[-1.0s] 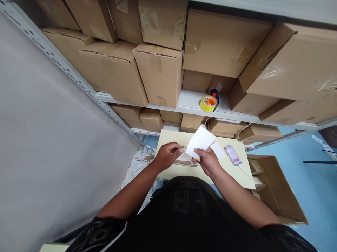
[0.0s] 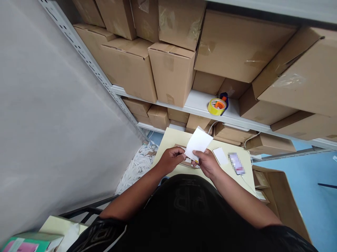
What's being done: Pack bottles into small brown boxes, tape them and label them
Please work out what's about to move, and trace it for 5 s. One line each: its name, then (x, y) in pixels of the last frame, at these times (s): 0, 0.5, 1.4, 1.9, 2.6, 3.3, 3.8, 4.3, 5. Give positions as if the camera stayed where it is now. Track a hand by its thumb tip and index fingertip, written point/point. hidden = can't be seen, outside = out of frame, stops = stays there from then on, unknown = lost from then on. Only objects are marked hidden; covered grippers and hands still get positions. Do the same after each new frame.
white adhesive label: (199, 143) (199, 145) (199, 146) (187, 149) (187, 148) (193, 150) (192, 149) (186, 150) (189, 160)
left hand: (187, 156)/(185, 159) (186, 156)/(185, 158) (187, 156)/(185, 159) (188, 155)/(184, 159) (142, 156)/(143, 158) (134, 152)/(133, 150) (133, 151)/(133, 147) (178, 139)/(177, 151) (185, 141)/(182, 158)
right hand: (193, 151)/(191, 151) (193, 151)/(192, 152) (194, 151)/(192, 152) (188, 154)/(186, 157) (198, 149)/(197, 152) (198, 152)/(198, 154) (198, 153)/(197, 156) (194, 160)/(192, 159) (198, 169)/(193, 165)

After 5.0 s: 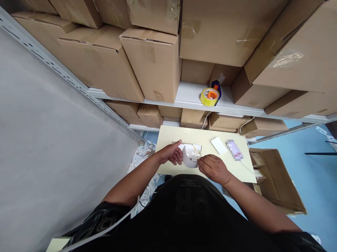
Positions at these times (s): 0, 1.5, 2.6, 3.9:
white adhesive label: (190, 157) (188, 154) (186, 150) (200, 155)
small brown taped box: (190, 152) (190, 152) (190, 152) (202, 157)
left hand: (182, 139)/(182, 156) (181, 151)/(181, 147) (176, 147)/(179, 144) (184, 154)/(183, 146)
right hand: (199, 165)/(194, 163) (200, 153)/(199, 157) (197, 149)/(199, 154) (215, 159)/(213, 159)

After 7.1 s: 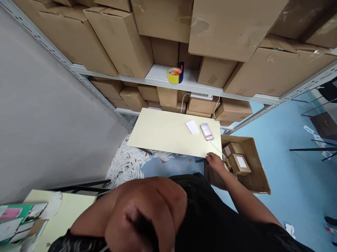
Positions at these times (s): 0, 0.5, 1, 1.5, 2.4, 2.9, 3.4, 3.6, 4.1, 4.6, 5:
green and pink bottle box: (13, 213) (13, 213) (13, 213) (13, 213) (13, 213) (13, 213) (2, 224) (2, 224) outside (41, 245) (91, 201)
left hand: outside (176, 169)/(176, 166) (177, 176)/(176, 172) (150, 242)/(149, 232) outside outside outside outside outside outside (48, 239)/(54, 222)
right hand: (207, 156)/(206, 156) (209, 135)/(206, 131) (199, 146)/(195, 144) (166, 180)/(163, 178) (76, 249)/(79, 244) unknown

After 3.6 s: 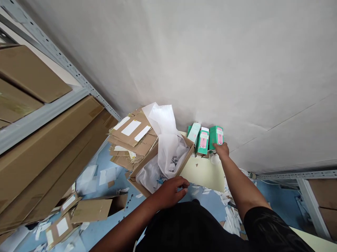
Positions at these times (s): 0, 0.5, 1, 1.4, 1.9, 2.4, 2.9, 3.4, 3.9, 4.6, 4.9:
green and pink bottle box: (216, 137) (223, 173) (232, 191) outside outside outside outside outside outside outside outside
left hand: (186, 191)/(189, 188) (219, 164)/(209, 154) (227, 179)/(219, 168) (269, 236)/(261, 215) outside outside outside outside outside outside outside
right hand: (213, 144)/(220, 143) (225, 188)/(228, 173) (259, 213)/(258, 204) outside outside outside outside outside outside outside outside

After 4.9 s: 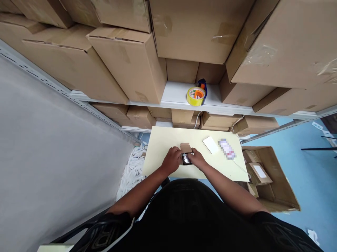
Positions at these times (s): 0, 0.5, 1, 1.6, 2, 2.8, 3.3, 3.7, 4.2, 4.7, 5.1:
green and pink bottle box: (186, 155) (188, 154) (189, 156) (181, 161) stops
white bottle with metal lid: (186, 159) (186, 155) (185, 150) (182, 147) (183, 147) (187, 148) (178, 145) (182, 142) (186, 141) (176, 139) (176, 142)
left hand: (179, 158)/(183, 154) (186, 161)/(186, 154) (185, 155)/(184, 143) (171, 141)/(170, 135) (168, 137)/(172, 129) (174, 140)/(174, 128) (178, 148)/(176, 133) (185, 145)/(179, 130) (186, 140)/(176, 127) (178, 137)/(177, 133) (181, 145)/(169, 130)
right hand: (188, 154)/(187, 151) (186, 165)/(190, 147) (185, 164)/(188, 146) (190, 153)/(192, 140) (191, 153)/(190, 147) (193, 155)/(193, 148) (188, 154)/(184, 147) (184, 159)/(183, 146) (182, 159)/(186, 144) (182, 157)/(179, 147) (180, 159)/(182, 150)

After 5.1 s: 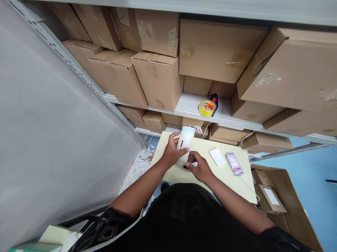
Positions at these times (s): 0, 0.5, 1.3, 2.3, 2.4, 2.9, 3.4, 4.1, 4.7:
green and pink bottle box: (187, 166) (188, 164) (190, 161) (192, 161) stops
white bottle with metal lid: (185, 146) (190, 156) (193, 155) (195, 164) (196, 165) (196, 164) (194, 165) (194, 164) hidden
left hand: (189, 149)/(180, 134) (189, 157)/(188, 149) (187, 161)/(186, 160) (189, 162)/(189, 165) (189, 163)/(189, 165) (191, 163)/(190, 166) (190, 163)/(189, 166) (188, 163)/(188, 166) (190, 167)/(189, 154)
right hand: (186, 162)/(189, 155) (197, 148)/(197, 135) (197, 155)/(205, 145) (195, 169)/(196, 160) (196, 168)/(197, 159) (195, 170)/(196, 161) (195, 165)/(195, 163) (197, 167)/(197, 158) (195, 172)/(195, 165)

